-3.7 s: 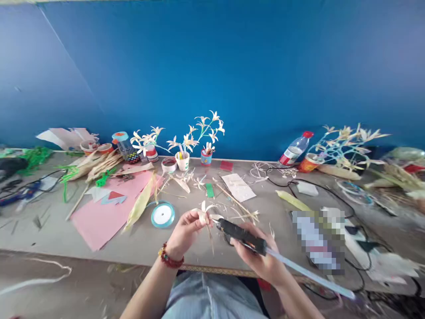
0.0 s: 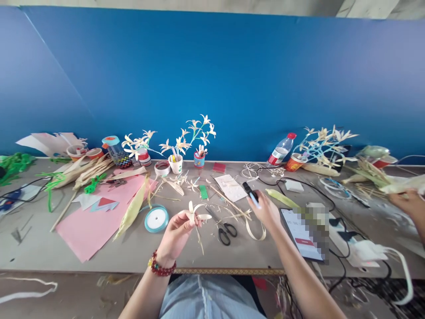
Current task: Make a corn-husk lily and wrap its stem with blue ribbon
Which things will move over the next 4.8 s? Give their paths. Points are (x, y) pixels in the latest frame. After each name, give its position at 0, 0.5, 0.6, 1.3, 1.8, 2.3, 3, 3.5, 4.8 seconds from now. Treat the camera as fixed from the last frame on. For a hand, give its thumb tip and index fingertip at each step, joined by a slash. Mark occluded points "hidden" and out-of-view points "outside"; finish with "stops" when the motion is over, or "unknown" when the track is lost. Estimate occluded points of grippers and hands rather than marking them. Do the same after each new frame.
corn-husk lily: (194, 217) (191, 217) (193, 217) (183, 209) (198, 215) (201, 217) (201, 218) (202, 218) (204, 227)
black hot glue gun: (252, 195) (245, 202) stops
left hand: (194, 221)/(192, 225) (192, 220)/(191, 225) (194, 221)/(192, 226) (186, 216)/(185, 220) (199, 221)/(200, 225) (203, 225)/(204, 230) (204, 226)/(206, 233) (203, 229)/(206, 233) (200, 225)/(205, 227)
right hand: (251, 198)/(252, 195) (254, 207)/(253, 196) (250, 199)/(250, 193) (232, 215)/(232, 217) (217, 217)/(216, 218) (211, 214)/(208, 216) (209, 215)/(203, 217) (212, 221)/(205, 213) (208, 229)/(207, 230)

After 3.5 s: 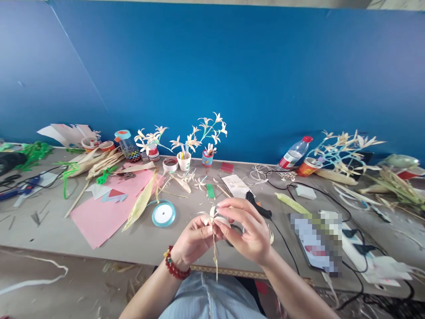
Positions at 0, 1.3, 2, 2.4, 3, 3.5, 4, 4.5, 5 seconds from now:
corn-husk lily: (212, 218) (214, 227) (210, 219) (203, 207) (204, 208) (210, 211) (200, 204) (199, 202) (175, 197)
left hand: (213, 228)/(216, 232) (210, 224)/(214, 227) (209, 221)/(211, 225) (206, 214)/(204, 216) (208, 215)/(208, 219) (211, 218)/(209, 221) (203, 211)/(202, 213) (200, 210)/(199, 212) (177, 204)/(176, 206)
right hand: (223, 221)/(218, 213) (218, 229)/(218, 231) (217, 227)/(221, 218) (222, 219)/(220, 220) (221, 225)/(221, 220) (213, 218)/(215, 221) (232, 225)/(230, 232) (240, 218)/(242, 220) (255, 212)/(257, 233)

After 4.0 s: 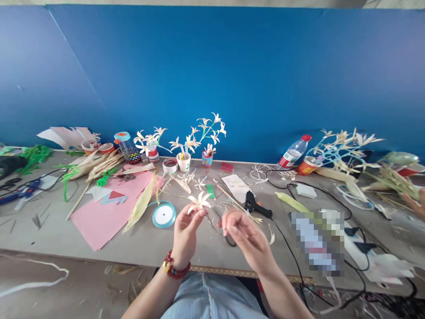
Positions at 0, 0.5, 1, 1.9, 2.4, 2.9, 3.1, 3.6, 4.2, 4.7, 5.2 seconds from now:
corn-husk lily: (199, 204) (199, 203) (175, 198) (203, 209) (194, 197) (201, 202) (201, 205) (197, 203) (201, 205) (158, 190) (191, 202)
left hand: (203, 212)/(202, 213) (200, 210)/(199, 212) (177, 204)/(176, 207) (204, 216)/(202, 218) (197, 206)/(194, 208) (202, 209)/(199, 212) (203, 211)/(200, 216) (199, 211)/(197, 215) (203, 212)/(202, 214) (163, 197)/(162, 199) (193, 210)/(191, 212)
right hand: (232, 225)/(230, 232) (240, 217)/(242, 219) (255, 211)/(257, 232) (207, 213)/(218, 224) (240, 240)/(251, 242) (218, 221)/(223, 221) (203, 220)/(204, 217) (228, 210)/(227, 213) (212, 215)/(212, 219) (241, 205)/(246, 219) (216, 208)/(227, 218)

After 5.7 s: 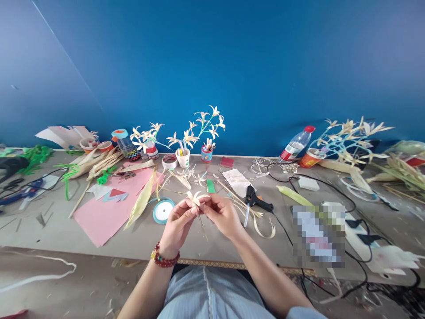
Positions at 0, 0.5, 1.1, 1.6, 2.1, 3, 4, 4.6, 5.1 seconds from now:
corn-husk lily: (196, 200) (153, 187) (188, 207) (191, 208) (194, 210) (166, 198) (195, 197) (204, 201) (198, 200)
left hand: (194, 209)/(193, 207) (158, 196)/(158, 197) (190, 212)/(189, 218) (191, 215)/(191, 221) (194, 218)/(194, 222) (165, 204)/(165, 204) (198, 202)/(197, 205) (206, 208)/(207, 210) (198, 207)/(196, 209)
right hand: (199, 205)/(197, 205) (234, 203)/(234, 211) (211, 209)/(208, 203) (205, 212)/(205, 215) (198, 210)/(196, 209) (233, 197)/(235, 203) (228, 201)/(217, 196) (230, 204)/(215, 197) (220, 209)/(219, 210)

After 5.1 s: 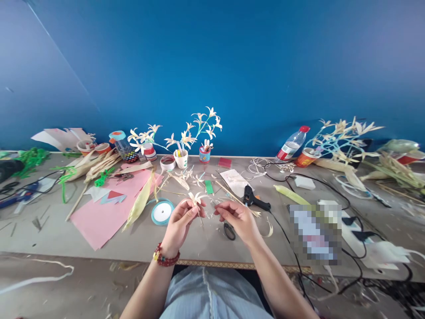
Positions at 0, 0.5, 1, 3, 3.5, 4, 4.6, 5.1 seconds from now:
corn-husk lily: (196, 200) (206, 206) (209, 205) (226, 195) (212, 203) (214, 203) (212, 195) (208, 194)
left hand: (196, 207)/(194, 210) (207, 213)/(206, 215) (209, 213)/(209, 214) unknown
right hand: (218, 208)/(217, 210) (214, 216)/(217, 218) (211, 216)/(212, 219) (229, 207)/(230, 210) (217, 212)/(216, 215) (218, 207)/(216, 206) (221, 194)/(219, 193) (220, 197)/(216, 200)

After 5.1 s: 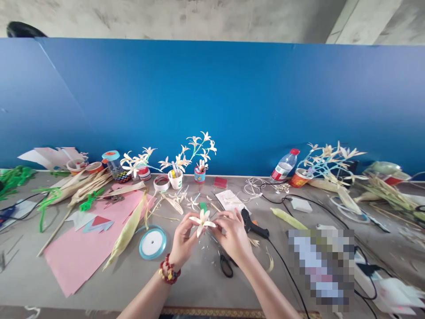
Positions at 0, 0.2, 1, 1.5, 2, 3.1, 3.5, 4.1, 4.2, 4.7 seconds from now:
corn-husk lily: (202, 222) (203, 224) (202, 220) (207, 226) (205, 228) (206, 228) (205, 231) (203, 225) (202, 224) (201, 222)
left hand: (203, 227)/(201, 230) (205, 228)/(202, 231) (201, 226)/(201, 228) (208, 232)/(208, 234) (207, 232)/(209, 234) (206, 236)/(204, 236) (205, 234)/(204, 238) stops
right hand: (215, 224)/(211, 228) (218, 225)/(210, 218) (209, 228)/(200, 223) (211, 237)/(207, 235) (210, 237)/(207, 238) (210, 237)/(208, 243) (209, 239)/(206, 241) (207, 238)/(206, 240) (207, 240)/(205, 240) (208, 239)/(204, 237)

